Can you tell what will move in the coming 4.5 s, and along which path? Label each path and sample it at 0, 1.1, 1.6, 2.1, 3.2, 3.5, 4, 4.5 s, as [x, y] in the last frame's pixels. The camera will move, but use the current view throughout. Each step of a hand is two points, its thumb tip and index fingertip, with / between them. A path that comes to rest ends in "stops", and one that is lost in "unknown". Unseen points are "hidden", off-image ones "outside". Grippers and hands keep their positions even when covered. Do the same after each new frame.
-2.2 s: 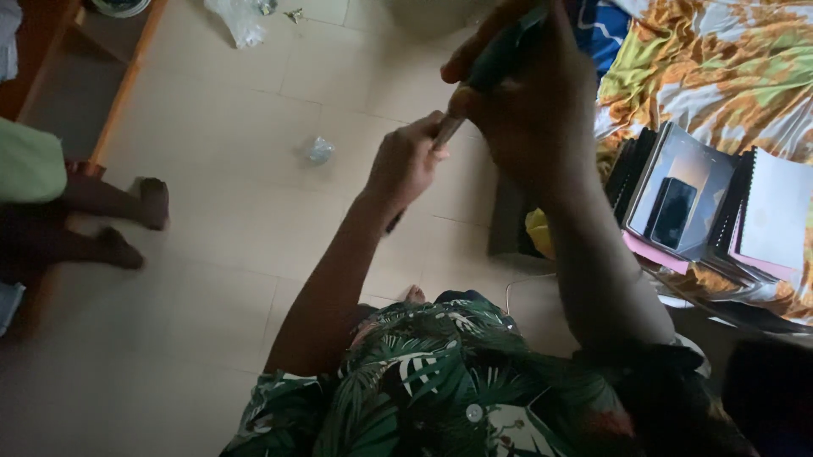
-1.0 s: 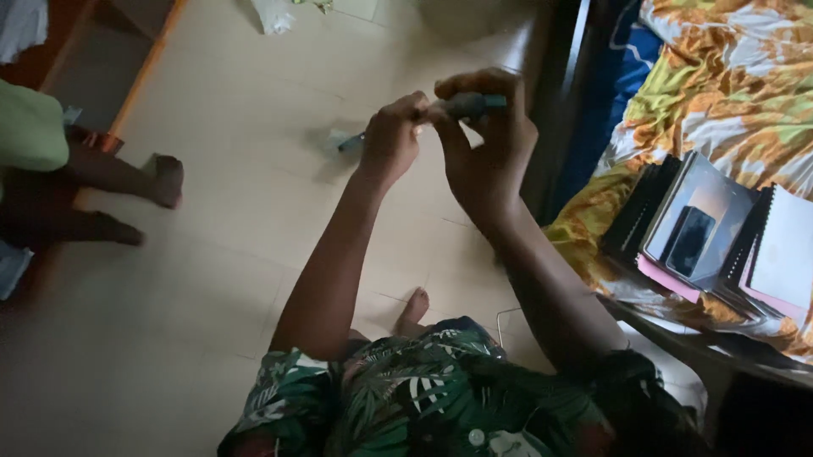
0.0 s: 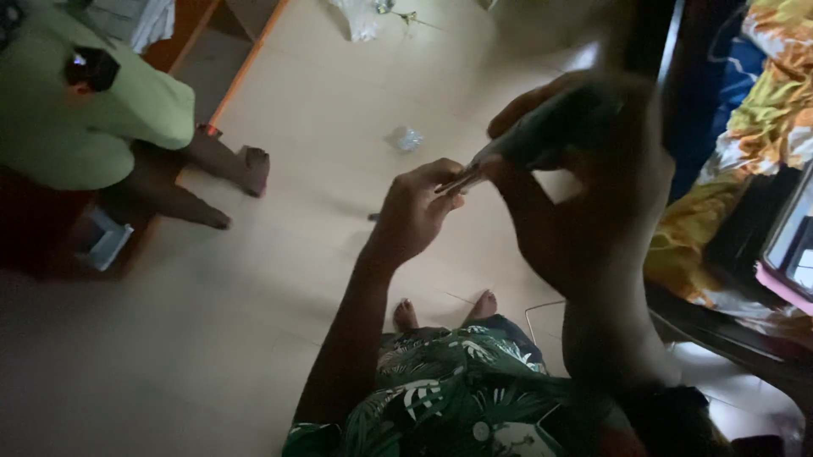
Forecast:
broom with green handle tip and blue head: [447, 188] [356, 187] [345, 178] [405, 168] [491, 71] [488, 77] [478, 86] [523, 35]
left hand: [461, 194]/[463, 182] [367, 188]/[368, 189] [386, 172]/[383, 172] [422, 189]/[421, 167] [487, 100]/[482, 77] [485, 108]/[474, 93] [464, 101]/[467, 83] [507, 75]/[512, 49]
right hand: [474, 154]/[539, 110] [332, 160]/[340, 127] [318, 185]/[316, 166] [379, 173]/[376, 137] [509, 26]/outside [509, 23]/outside [487, 69]/[495, 38] outside

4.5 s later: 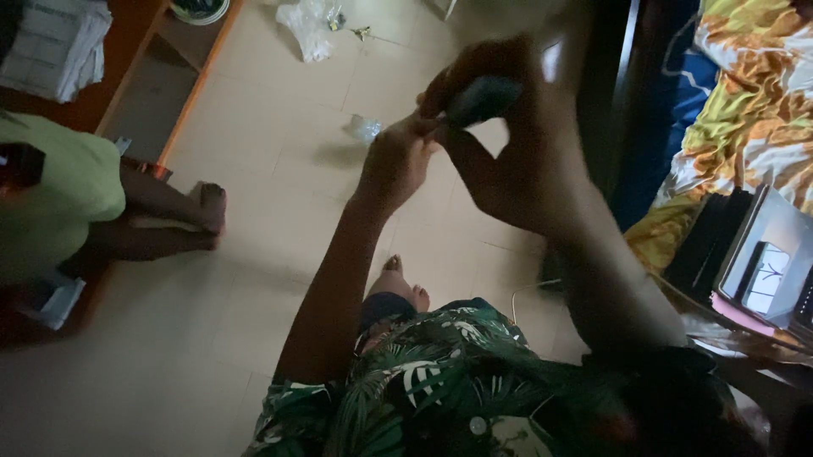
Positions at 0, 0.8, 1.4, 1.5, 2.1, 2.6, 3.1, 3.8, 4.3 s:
broom with green handle tip and blue head: [434, 129] [438, 87] [434, 46] [441, 49] [463, 60] [472, 25] [539, 19] outside outside
left hand: [437, 144]/[437, 120] [445, 113]/[437, 88] [436, 80]/[440, 43] [450, 84]/[446, 52] [473, 97]/[467, 63] [472, 65]/[468, 39] [536, 65]/[531, 21] [532, 42]/[518, 2] [507, 24]/outside
right hand: [429, 127]/[453, 85] [440, 44]/outside [436, 12]/outside outside outside outside outside outside outside

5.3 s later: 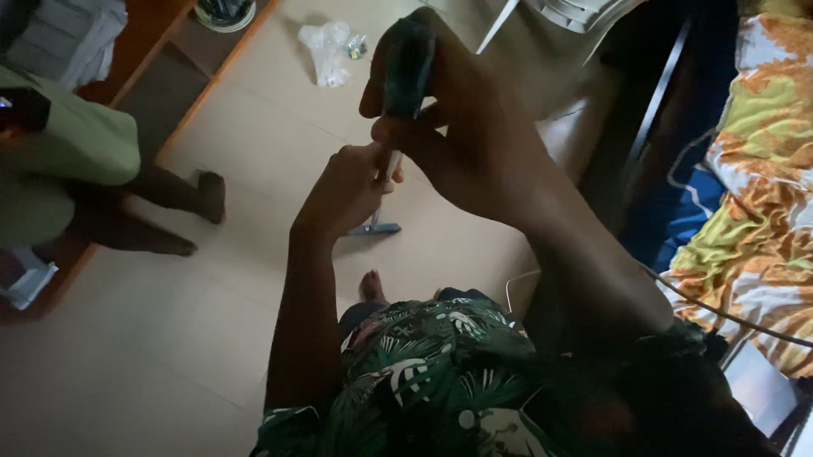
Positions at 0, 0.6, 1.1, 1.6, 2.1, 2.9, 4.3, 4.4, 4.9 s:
broom with green handle tip and blue head: [387, 168] [327, 133] [321, 124] [318, 113] [322, 113] [362, 85] [429, 23] [427, 22] [385, 5]
left hand: [393, 177]/[392, 176] [339, 149]/[341, 142] [348, 136]/[344, 125] [351, 143]/[344, 116] [341, 132]/[347, 100] [386, 118]/[387, 87] [423, 48]/[427, 7] [420, 51]/[425, 11] [389, 41]/outside
right hand: [384, 119]/[387, 77] [298, 124]/[287, 87] [278, 119]/[275, 88] [278, 20]/[276, 15] [281, 87]/[285, 54] [323, 24]/outside [429, 0]/outside outside outside

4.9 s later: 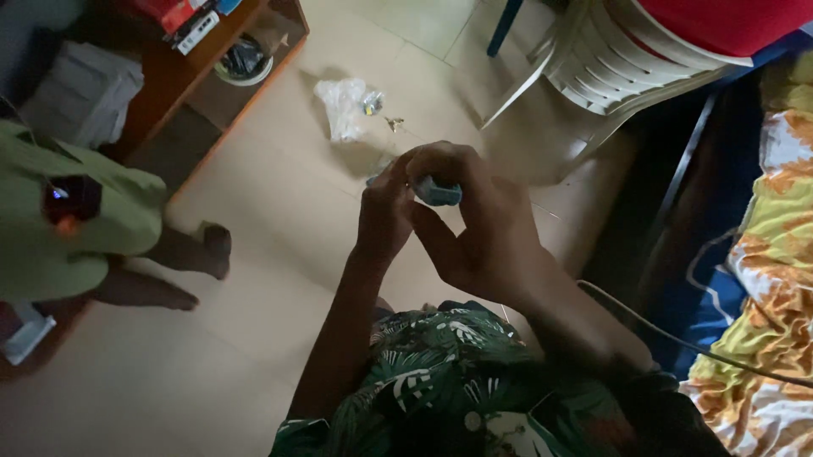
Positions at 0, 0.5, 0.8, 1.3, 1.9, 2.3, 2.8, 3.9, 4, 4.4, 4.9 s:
broom with green handle tip and blue head: [415, 188] [361, 150] [348, 150] [331, 147] [329, 148] [316, 136] [317, 136] [318, 108] [318, 105] [331, 114] [304, 120]
left hand: [413, 183]/[418, 148] [376, 160]/[388, 120] [365, 159]/[377, 120] [356, 162]/[364, 124] [354, 160]/[357, 116] [352, 173]/[346, 136] [346, 159]/[339, 130] [343, 119]/[346, 108] [343, 122]/[348, 105] [353, 139]/[350, 108] [338, 139]/[329, 115]
right hand: [403, 209]/[418, 162] [331, 160]/[340, 104] [309, 161]/[316, 105] [276, 152]/[273, 98] [288, 148]/[284, 98] [274, 77]/[276, 29] [283, 92]/[289, 58] [272, 99]/[268, 60] [270, 99]/[269, 54] [297, 106]/[295, 76] [255, 97]/[251, 65]

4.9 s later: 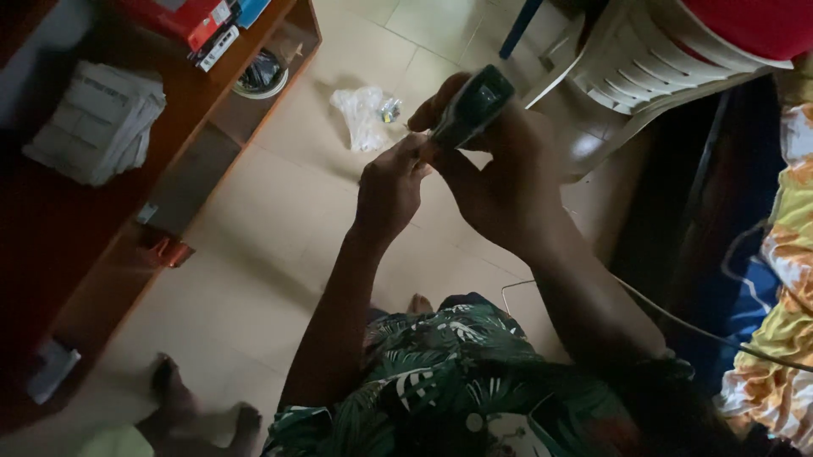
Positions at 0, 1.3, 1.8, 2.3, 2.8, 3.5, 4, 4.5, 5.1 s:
broom with green handle tip and blue head: [426, 154] [276, 168] [300, 175] [319, 197] [324, 210] stops
left hand: [429, 164]/[423, 141] [335, 178]/[338, 152] [351, 183]/[357, 160] [363, 199]/[368, 178] [367, 203]/[373, 189] stops
right hand: [421, 144]/[431, 114] [211, 129]/[217, 77] [225, 143]/[236, 92] [272, 185]/[281, 148] [276, 204]/[288, 171] stops

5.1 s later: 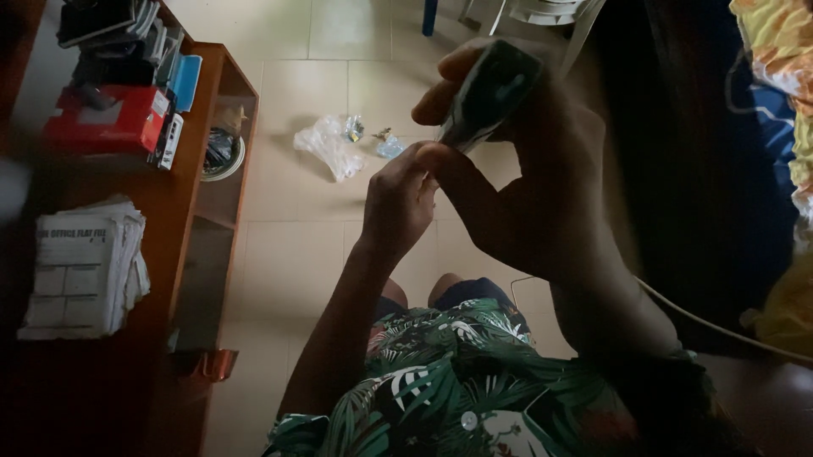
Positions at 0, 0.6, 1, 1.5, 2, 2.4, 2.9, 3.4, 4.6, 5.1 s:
broom with green handle tip and blue head: [428, 174] [432, 170] [422, 148] [390, 136] [373, 134] [377, 122] [411, 126] [457, 122] [522, 179] [501, 184]
left hand: [439, 172]/[441, 149] [439, 173]/[445, 144] [438, 155]/[437, 128] [416, 154]/[411, 104] [406, 153]/[400, 120] [408, 143]/[405, 99] [430, 144]/[432, 108] [464, 144]/[458, 105] [490, 204]/[486, 187] [476, 202]/[473, 189]
right hand: [418, 153]/[454, 82] [417, 141]/[467, 49] [397, 86]/outside [360, 55]/outside [324, 56]/outside [337, 42]/outside [390, 43]/outside [462, 39]/outside [569, 79]/[626, 22] [529, 121]/[557, 47]

